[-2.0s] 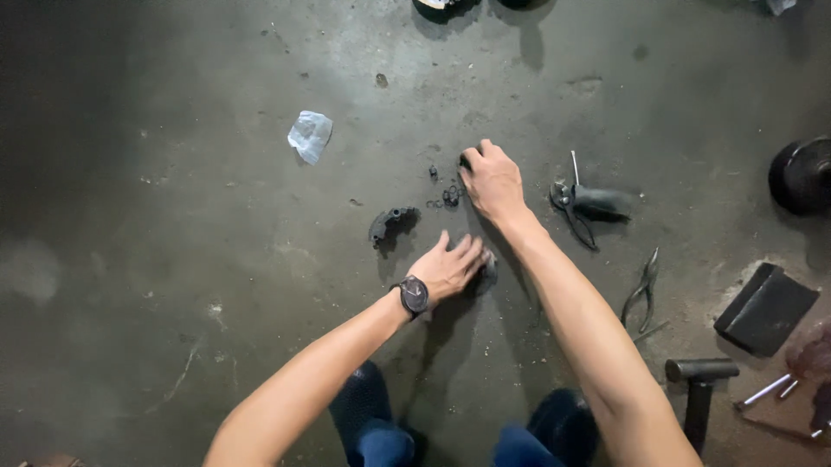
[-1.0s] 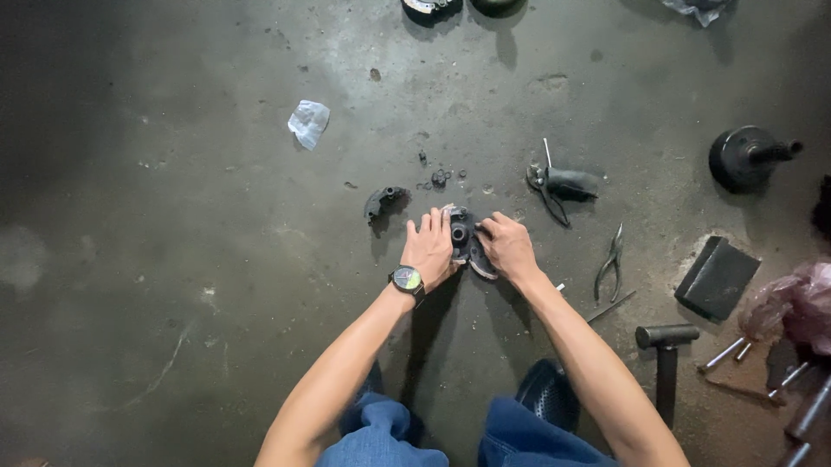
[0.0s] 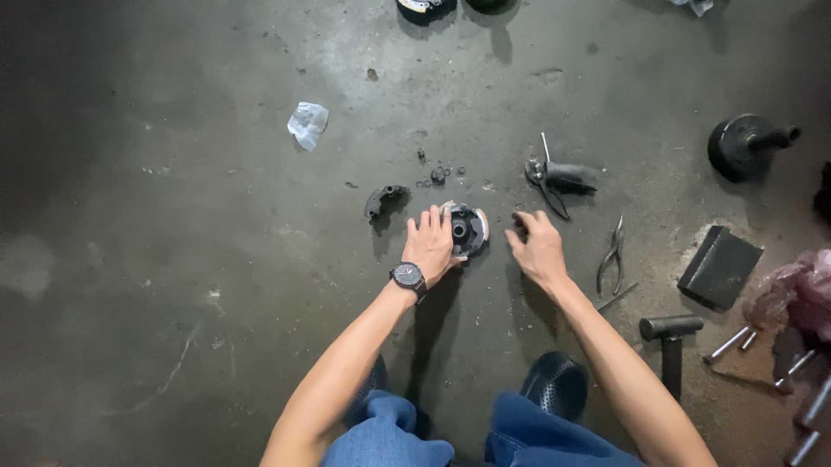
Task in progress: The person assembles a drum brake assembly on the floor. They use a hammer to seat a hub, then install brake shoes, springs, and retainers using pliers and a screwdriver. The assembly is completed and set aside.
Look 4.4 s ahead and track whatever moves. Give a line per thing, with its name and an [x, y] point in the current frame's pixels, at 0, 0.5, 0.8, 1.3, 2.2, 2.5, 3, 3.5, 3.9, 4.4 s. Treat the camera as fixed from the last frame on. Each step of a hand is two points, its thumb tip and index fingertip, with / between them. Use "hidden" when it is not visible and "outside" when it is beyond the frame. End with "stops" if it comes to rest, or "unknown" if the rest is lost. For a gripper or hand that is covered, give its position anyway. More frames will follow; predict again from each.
round metal hub assembly with three shoes: [461, 232] [454, 221] [455, 220] [478, 230] [475, 265] [471, 248] [476, 239] [466, 231] stops
left hand: [459, 262]/[443, 208] [459, 254]/[487, 212] [460, 263]/[482, 213] [479, 264]/[475, 194] [478, 313]/[480, 226] [482, 277]/[483, 214] [471, 269]/[487, 210] [457, 262]/[439, 207] stops
right hand: [508, 232]/[517, 213] [503, 222]/[504, 206] [521, 216]/[521, 204] [483, 260]/[490, 198] [480, 301]/[485, 222] [488, 252]/[499, 205] [483, 176]/[486, 161] [478, 183]/[481, 175] [470, 209]/[471, 198] [463, 213]/[471, 189]

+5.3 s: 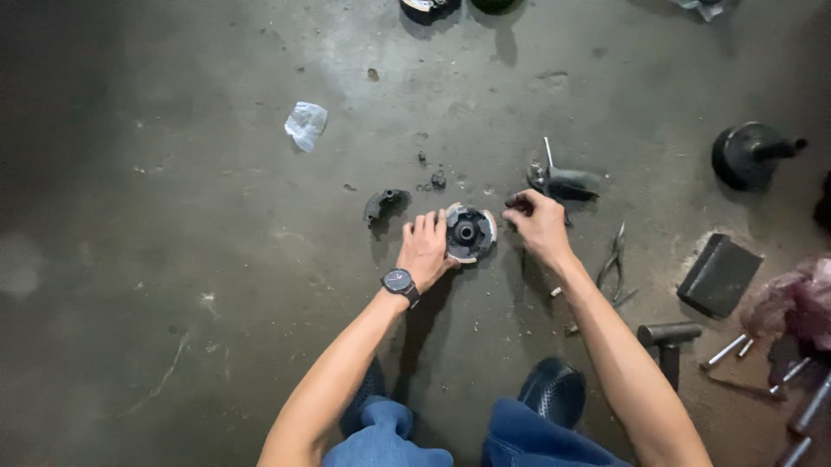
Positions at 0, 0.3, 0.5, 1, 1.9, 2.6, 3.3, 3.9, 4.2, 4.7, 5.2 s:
black slip-joint pliers: [541, 184] [541, 184] [541, 184] [541, 184] [541, 184] [541, 184] [546, 191] [508, 205] [526, 195] [456, 231] [454, 231]
left hand: [457, 264]/[442, 210] [457, 265]/[440, 212] [457, 265]/[441, 212] [458, 263]/[441, 211] [464, 261]/[447, 204] [413, 186]/[412, 183] [441, 197]/[439, 190] [436, 213]/[438, 205] [427, 211]/[428, 203] [439, 213]/[435, 208] [440, 219]/[436, 211]
right hand: [507, 211]/[513, 200] [486, 252]/[489, 238] [486, 253]/[487, 240] [482, 255]/[488, 232] [475, 186]/[478, 173] [451, 245]/[451, 237] [553, 190]/[560, 186] [518, 224]/[509, 215] [501, 211]/[501, 195] [455, 240]/[454, 251] [457, 242]/[464, 251]

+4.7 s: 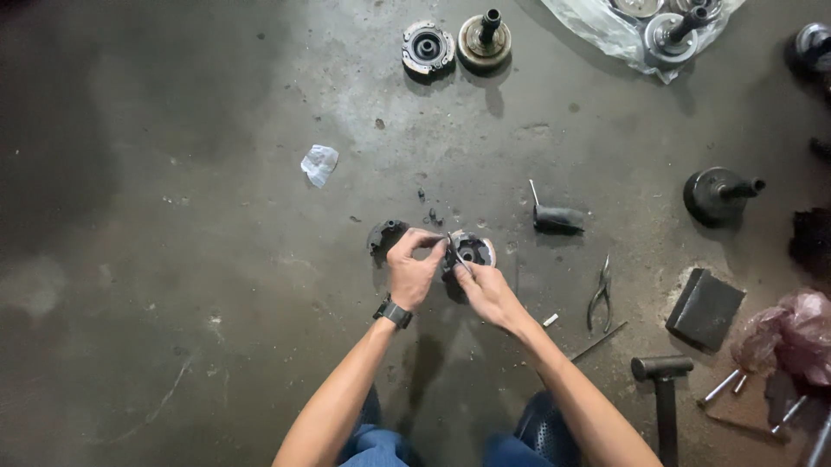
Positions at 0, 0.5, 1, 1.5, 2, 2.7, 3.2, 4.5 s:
round metal hub assembly with three shoes: [471, 258] [471, 258] [471, 258] [471, 258] [471, 258] [471, 258] [471, 258] [465, 277]
black slip-joint pliers: [458, 258] [457, 256] [462, 261] [481, 251] [481, 247] [463, 264] [467, 267] [495, 275]
left hand: [442, 242]/[439, 237] [443, 247]/[440, 239] [447, 249]/[443, 244] [447, 247]/[450, 251] [451, 256]/[453, 252] [451, 253]/[444, 249] [454, 258]/[450, 253] [467, 247]/[462, 243]
right hand: [457, 269]/[456, 280] [459, 269]/[466, 279] [467, 267]/[469, 283] [481, 254]/[467, 258] [481, 254]/[467, 263] [464, 270]/[472, 286] [470, 275]/[473, 291] [501, 273]/[492, 281]

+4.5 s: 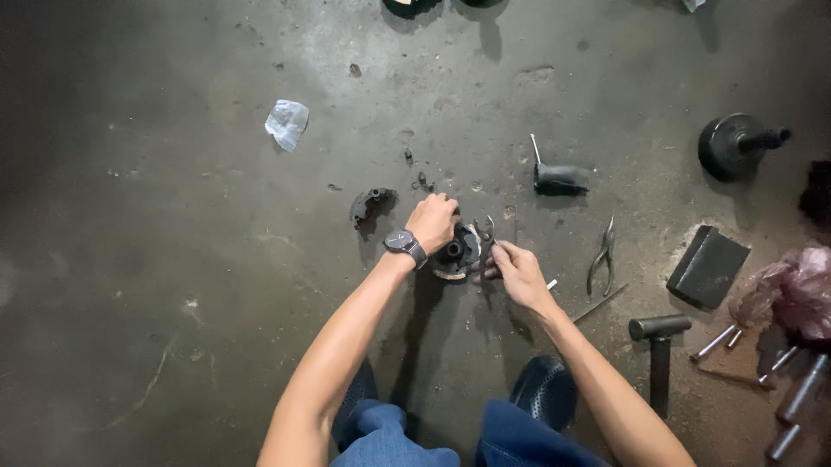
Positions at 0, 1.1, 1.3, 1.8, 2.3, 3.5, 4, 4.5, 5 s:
black slip-joint pliers: [487, 248] [480, 243] [480, 240] [477, 229] [475, 228] [479, 231] [472, 207] [485, 190] [498, 179]
left hand: [457, 218]/[451, 213] [451, 228]/[452, 214] [452, 228]/[453, 216] [452, 228]/[453, 215] [453, 229]/[454, 216] [451, 233]/[451, 216] [457, 282]/[442, 224] [442, 246]/[434, 211] [408, 178]/[410, 174]
right hand: [494, 247]/[484, 255] [487, 227]/[481, 235] [485, 226]/[477, 238] [480, 221]/[482, 230] [481, 222]/[482, 236] [478, 224]/[491, 237] [471, 210]/[477, 219] [482, 198]/[483, 196] [480, 190]/[474, 189]

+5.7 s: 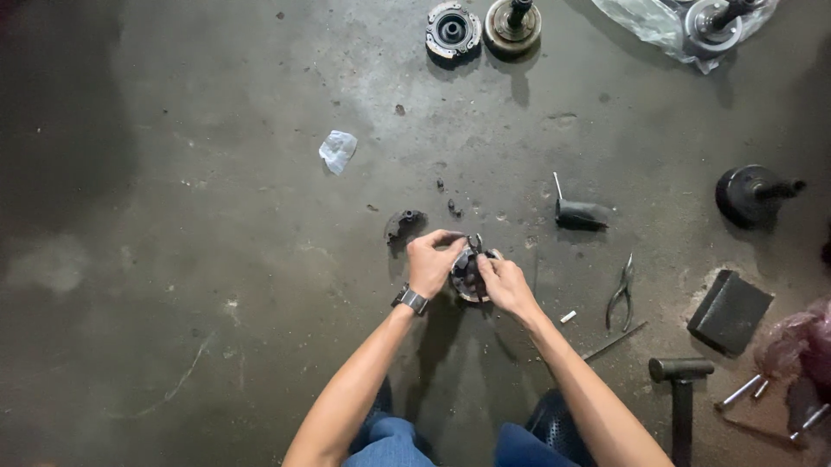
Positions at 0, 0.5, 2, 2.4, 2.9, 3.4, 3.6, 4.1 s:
round metal hub assembly with three shoes: [475, 275] [475, 275] [475, 275] [475, 275] [479, 265] [481, 262] stops
black slip-joint pliers: [480, 256] [478, 250] [527, 237] [517, 241] [519, 241] [514, 261] [505, 262] [502, 254]
left hand: [463, 239]/[461, 234] [465, 241]/[463, 236] [454, 258]/[443, 257] [473, 228]/[471, 223] [480, 235]/[476, 235] [479, 248]/[480, 235] stops
right hand: [482, 258]/[485, 277] [478, 256]/[483, 267] [524, 240]/[522, 251] [513, 246]/[516, 259] [514, 248]/[517, 263] [515, 247]/[513, 249] [507, 248]/[500, 261] [501, 240]/[502, 256]

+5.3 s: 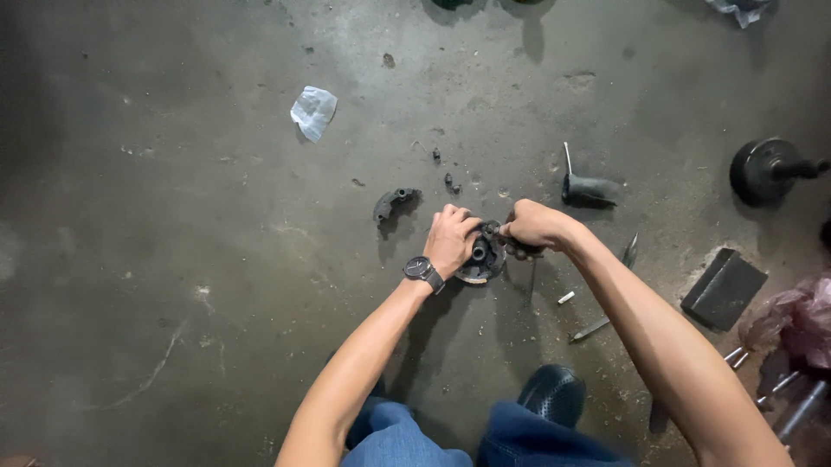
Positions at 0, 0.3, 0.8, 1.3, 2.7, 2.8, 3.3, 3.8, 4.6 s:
black slip-joint pliers: [506, 239] [508, 239] [515, 195] [519, 211] [555, 178] [595, 178] [484, 219] [484, 222] [492, 253]
left hand: [477, 234]/[480, 223] [477, 234]/[481, 223] [478, 281]/[467, 223] [478, 263]/[470, 222] [464, 197]/[456, 191] [464, 198]/[462, 193] [464, 203]/[464, 195] [473, 211]/[469, 204] [467, 227]/[465, 219]
right hand: [502, 230]/[506, 244] [498, 233]/[513, 250] [518, 197]/[515, 209] [519, 205]/[529, 215] [542, 193]/[540, 198] [571, 188]/[574, 181] [486, 225]/[486, 235] [485, 228]/[490, 239] [495, 259]/[484, 267]

